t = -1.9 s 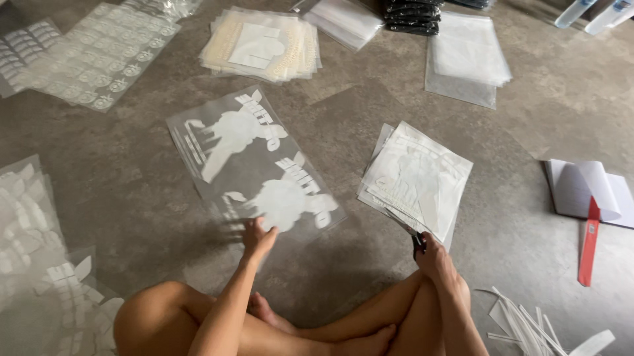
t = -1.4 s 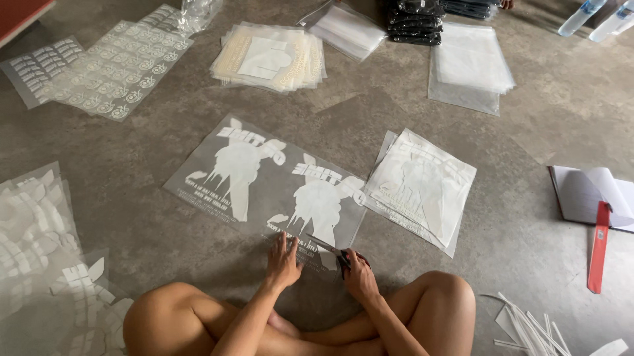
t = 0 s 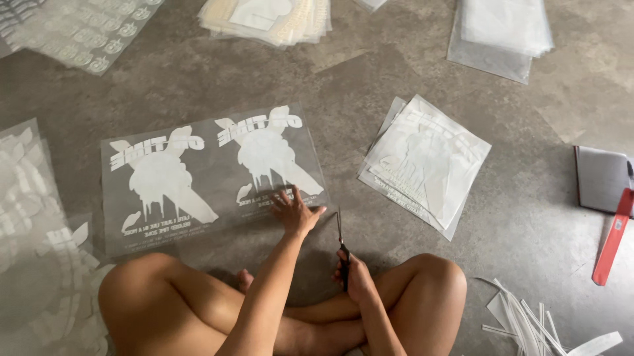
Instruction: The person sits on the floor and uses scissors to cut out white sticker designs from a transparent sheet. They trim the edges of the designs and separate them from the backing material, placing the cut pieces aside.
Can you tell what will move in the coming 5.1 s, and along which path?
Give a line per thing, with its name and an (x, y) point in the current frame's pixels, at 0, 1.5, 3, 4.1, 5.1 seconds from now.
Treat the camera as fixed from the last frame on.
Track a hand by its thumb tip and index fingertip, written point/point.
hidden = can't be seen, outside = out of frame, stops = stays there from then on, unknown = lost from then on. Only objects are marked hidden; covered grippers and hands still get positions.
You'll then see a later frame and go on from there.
black-handled scissors: (343, 247) (332, 246) (333, 241) (332, 242) (332, 225)
large transparent sheet with white designs: (215, 178) (228, 159) stops
left hand: (325, 208)/(293, 186) (316, 210)/(319, 218) (330, 215)/(329, 220) (329, 216)/(328, 222) (327, 224)/(327, 228)
right hand: (340, 252)/(340, 260) (329, 248)/(325, 252) (330, 245)/(327, 250) (329, 249)/(326, 249) (328, 230)/(328, 235)

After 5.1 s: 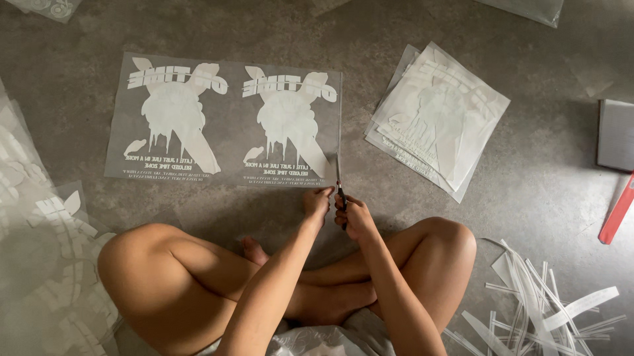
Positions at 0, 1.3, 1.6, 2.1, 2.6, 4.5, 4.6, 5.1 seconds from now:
black-handled scissors: (340, 190) (338, 168) (341, 156) (341, 137) (339, 115) hidden (568, 298) (372, 196)
large transparent sheet with white designs: (228, 121) (227, 127) (227, 124) (224, 122) (224, 122) (217, 135) (218, 135) (237, 142)
left hand: (333, 189)/(333, 193) (322, 183)/(297, 160) (321, 184)/(298, 159) (320, 183)/(297, 158) (320, 181)/(296, 157) (286, 187)/(260, 168) (288, 190)/(261, 170) (276, 185)/(259, 168)
right hand: (335, 196)/(335, 201) (333, 181)/(337, 169) (338, 169)/(341, 157) (338, 147)/(340, 137) (337, 126)/(338, 116) (545, 298)/(567, 294) (527, 286)/(556, 283) (370, 220)/(384, 199)

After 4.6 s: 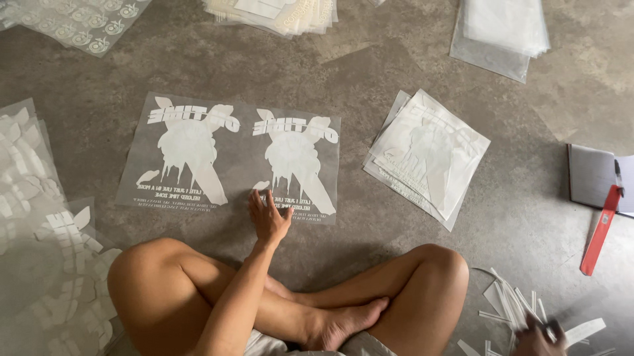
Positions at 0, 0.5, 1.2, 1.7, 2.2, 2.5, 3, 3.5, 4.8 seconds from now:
black-handled scissors: (557, 322) (371, 218) (369, 221) (367, 220) (352, 195) (353, 183) (353, 176) (365, 174) (357, 174)
large transparent sheet with white designs: (232, 158) (250, 165) (245, 166) (234, 169) (237, 176) stops
left hand: (292, 212)/(269, 192) (283, 205)/(268, 189) (285, 209)/(261, 192) (331, 228)/(309, 195) (321, 229)/(314, 212) (316, 232)/(314, 218) (317, 234)/(317, 218) (325, 237)/(315, 218) (316, 232)/(318, 217)
right hand: (518, 311)/(545, 308) (370, 241)/(383, 222) (367, 242)/(378, 223) (356, 234)/(366, 222) (351, 201)/(351, 201) (349, 185)/(349, 188) (347, 179)/(348, 180) (360, 177)/(361, 181) (356, 177)/(354, 183)

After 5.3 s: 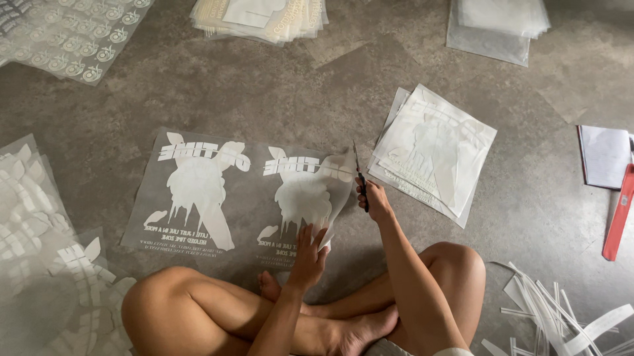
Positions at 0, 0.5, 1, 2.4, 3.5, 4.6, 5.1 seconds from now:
black-handled scissors: (360, 177) (358, 176) (367, 152) (349, 170) (553, 281) (317, 265) (318, 264)
large transparent sheet with white designs: (241, 197) (242, 197) (239, 197) (243, 198) (246, 191) (275, 179) (274, 179)
left hand: (327, 247)/(326, 228) (327, 247)/(326, 228) (332, 253)/(320, 225) (333, 259)/(323, 225) (303, 234)/(275, 217) (301, 225)/(284, 209) (284, 224)/(284, 221)
right hand: (357, 177)/(357, 185) (354, 181)/(354, 183) (358, 169)/(370, 158) (362, 184)/(362, 174) (531, 287)/(538, 287) (319, 270)/(314, 275) (320, 269)/(315, 274)

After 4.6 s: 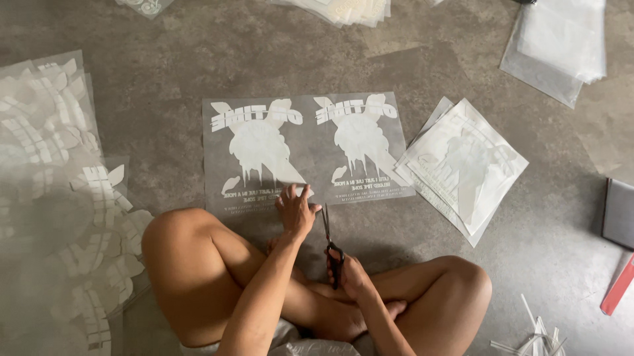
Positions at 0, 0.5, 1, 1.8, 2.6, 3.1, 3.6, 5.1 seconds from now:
black-handled scissors: (330, 244) (331, 244) (332, 246) (321, 229) (318, 228) (316, 226) (310, 212) (300, 126)
large transparent sheet with white designs: (306, 152) (304, 152) (305, 153) (301, 147) (300, 147) (296, 147) (287, 149) (220, 154)
left hand: (319, 204)/(307, 184) (303, 198)/(305, 195) (321, 203)/(304, 181) (311, 201)/(302, 200) (314, 199)/(315, 206) (313, 203)/(315, 208) (306, 202)/(311, 207) (298, 206)/(303, 212)
right hand: (331, 249)/(324, 253) (332, 249)/(326, 252) (334, 254)/(325, 255) (320, 237)/(314, 244) (315, 238)/(313, 245) (315, 238)/(313, 236) (308, 221)/(309, 217) (300, 136)/(299, 133)

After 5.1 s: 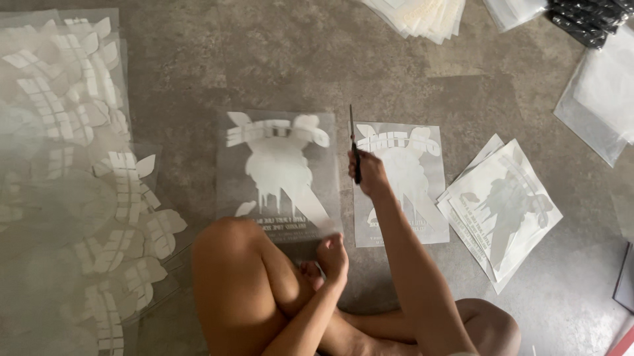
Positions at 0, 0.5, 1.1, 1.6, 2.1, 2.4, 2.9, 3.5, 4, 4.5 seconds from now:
black-handled scissors: (354, 146) (409, 235) (413, 231) (395, 277) (390, 279) (387, 280) (381, 275) stops
transparent piece with one white design: (400, 184) (409, 194) (390, 189) (329, 174) (329, 175) (329, 175) (333, 178) stops
left hand: (340, 234)/(341, 239) (385, 238)/(356, 221) (372, 209)/(364, 206) (340, 213)/(331, 216) (368, 227)/(354, 225) (372, 229)/(361, 228) (373, 235)/(364, 236) (377, 239)/(369, 240) (373, 238)/(363, 238) (370, 241)/(359, 240)
right hand: (352, 158)/(350, 153) (405, 252)/(417, 237) (404, 251)/(417, 237) (397, 280)/(387, 285) (389, 287)/(385, 290) (385, 289)/(379, 287) (379, 285)/(372, 282) (378, 286)/(373, 285) (378, 284)/(373, 281) (378, 287)/(374, 278)

